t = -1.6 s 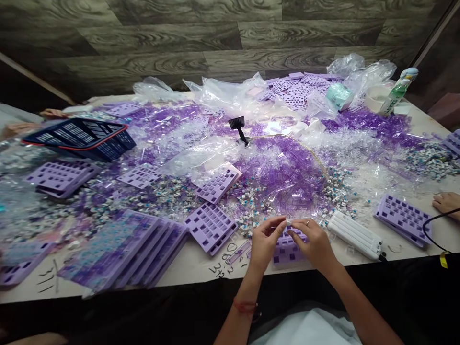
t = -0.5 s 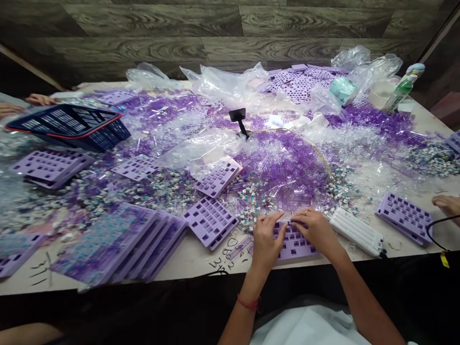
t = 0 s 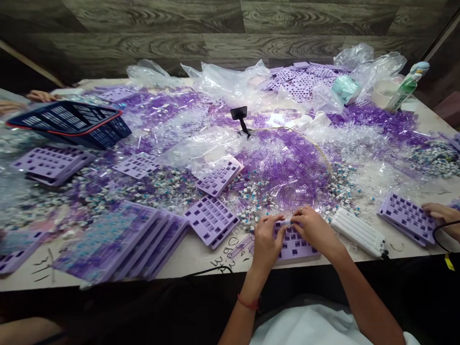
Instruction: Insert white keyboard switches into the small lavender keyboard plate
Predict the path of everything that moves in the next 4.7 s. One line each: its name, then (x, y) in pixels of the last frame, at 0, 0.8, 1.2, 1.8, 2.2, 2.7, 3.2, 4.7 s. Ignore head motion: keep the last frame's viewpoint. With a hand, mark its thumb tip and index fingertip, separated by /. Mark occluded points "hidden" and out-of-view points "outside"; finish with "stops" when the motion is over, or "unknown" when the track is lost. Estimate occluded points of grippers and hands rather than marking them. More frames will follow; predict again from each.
white keyboard switch with blue stem: hidden (267, 220) (286, 223) (289, 219) (290, 220) (291, 219) (291, 216) hidden
left hand: (283, 226)/(284, 217) (267, 227)/(267, 216) (285, 224)/(284, 221) (290, 220)/(290, 214) (284, 221)/(289, 214) (288, 226)/(291, 215) (286, 224)/(291, 209) (282, 222)/(289, 220)
right hand: (293, 224)/(289, 226) (304, 225)/(299, 217) (302, 228)/(298, 221) (292, 225)/(289, 221) (296, 222)/(292, 218) (295, 224)/(289, 220) (294, 221)/(291, 225) (287, 225)/(284, 225)

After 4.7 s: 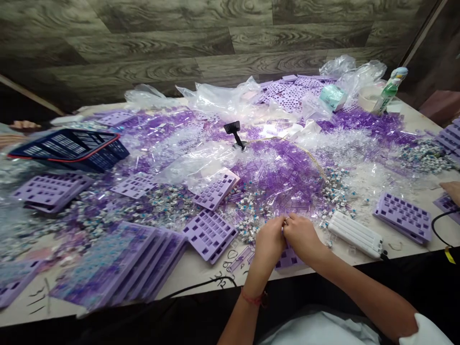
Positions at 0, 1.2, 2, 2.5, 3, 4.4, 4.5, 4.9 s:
left hand: (280, 231)/(287, 229) (277, 236)/(277, 226) (291, 238)/(287, 220) (285, 238)/(289, 227) (285, 240)/(286, 231) (262, 236)/(261, 223) stops

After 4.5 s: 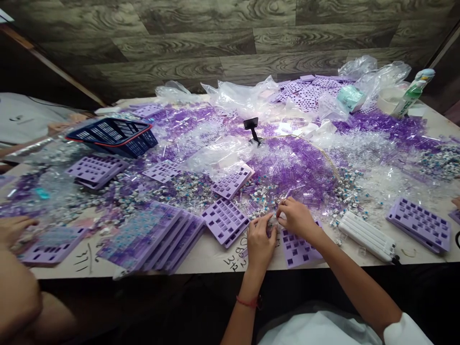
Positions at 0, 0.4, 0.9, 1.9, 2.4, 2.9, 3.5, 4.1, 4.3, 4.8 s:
left hand: (273, 226)/(273, 214) (275, 225)/(273, 214) (274, 226)/(273, 213) (290, 236)/(287, 222) (289, 234)/(288, 224) (290, 235)/(289, 225) (288, 235)/(288, 226) (257, 239)/(260, 230) (258, 237)/(261, 228) (259, 233)/(260, 222)
right hand: (280, 217)/(278, 216) (276, 218)/(276, 213) (277, 218)/(275, 215) (297, 214)/(295, 212) (304, 226)/(299, 223) (306, 225)/(296, 218) (306, 225)/(298, 220) (310, 226)/(306, 223) (311, 227)/(307, 225) (312, 229)/(308, 226)

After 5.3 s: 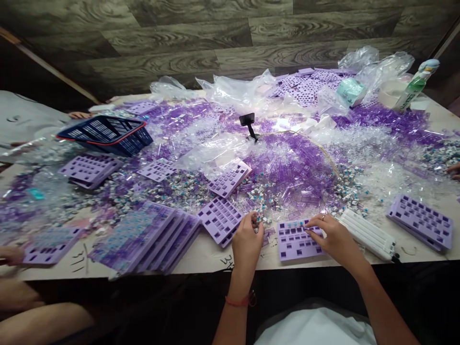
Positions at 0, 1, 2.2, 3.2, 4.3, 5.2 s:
white keyboard switch with blue stem: (259, 219) (263, 222) (301, 221) hidden hidden hidden
left hand: (259, 224)/(257, 214) (263, 224)/(262, 221) (298, 226)/(300, 218) (294, 223)/(299, 227) (297, 222)/(300, 227) (260, 211)/(262, 203)
right hand: (310, 231)/(305, 229) (307, 236)/(302, 235) (306, 223)/(302, 219) (308, 220)/(305, 225) (301, 235)/(295, 229) (302, 240)/(295, 226)

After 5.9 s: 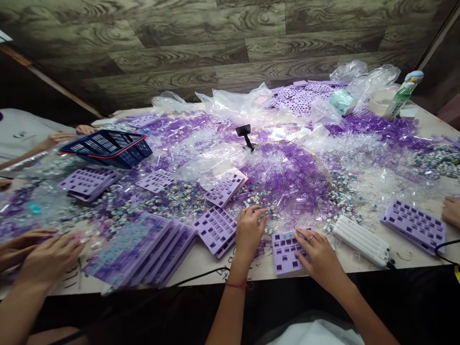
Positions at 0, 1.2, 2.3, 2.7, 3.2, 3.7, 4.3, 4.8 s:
white keyboard switch with blue stem: (267, 212) (300, 227) (300, 229) (299, 234) (296, 236) hidden hidden hidden
white keyboard switch with blue stem: hidden hidden hidden hidden hidden (263, 219) (296, 224) (305, 227)
left hand: (266, 216)/(267, 210) (298, 230)/(297, 228) (295, 236)/(298, 229) (290, 237)/(293, 230) (255, 225)/(256, 220) (263, 224)/(265, 215) (295, 229)/(294, 220) (303, 233)/(304, 223)
right hand: (299, 250)/(292, 235) (306, 229)/(301, 226) (306, 234)/(300, 232) (306, 232)/(301, 233) (305, 233)/(300, 233) (313, 236)/(308, 233) (315, 235)/(309, 234) (312, 233)/(302, 229)

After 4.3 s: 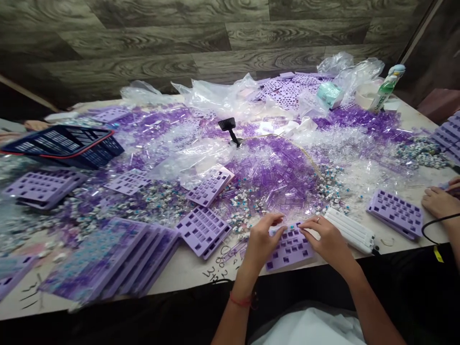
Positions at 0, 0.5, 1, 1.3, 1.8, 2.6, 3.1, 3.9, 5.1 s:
white keyboard switch with blue stem: (284, 220) (294, 223) (294, 223) (294, 224) hidden hidden (292, 225) (288, 228) hidden
left hand: (284, 226)/(283, 217) (292, 229)/(293, 219) (292, 229)/(292, 221) (293, 230)/(292, 224) (285, 230)/(289, 225) (285, 227)/(290, 220) (288, 236)/(288, 223) (280, 246)/(283, 229) (279, 248)/(282, 228)
right hand: (303, 230)/(298, 229) (301, 228)/(291, 225) (300, 229)/(292, 225) (296, 225)/(294, 225) (293, 223)/(289, 221) (295, 224)/(293, 221) (295, 221)/(293, 220) (290, 228)/(288, 227) (288, 230)/(286, 228)

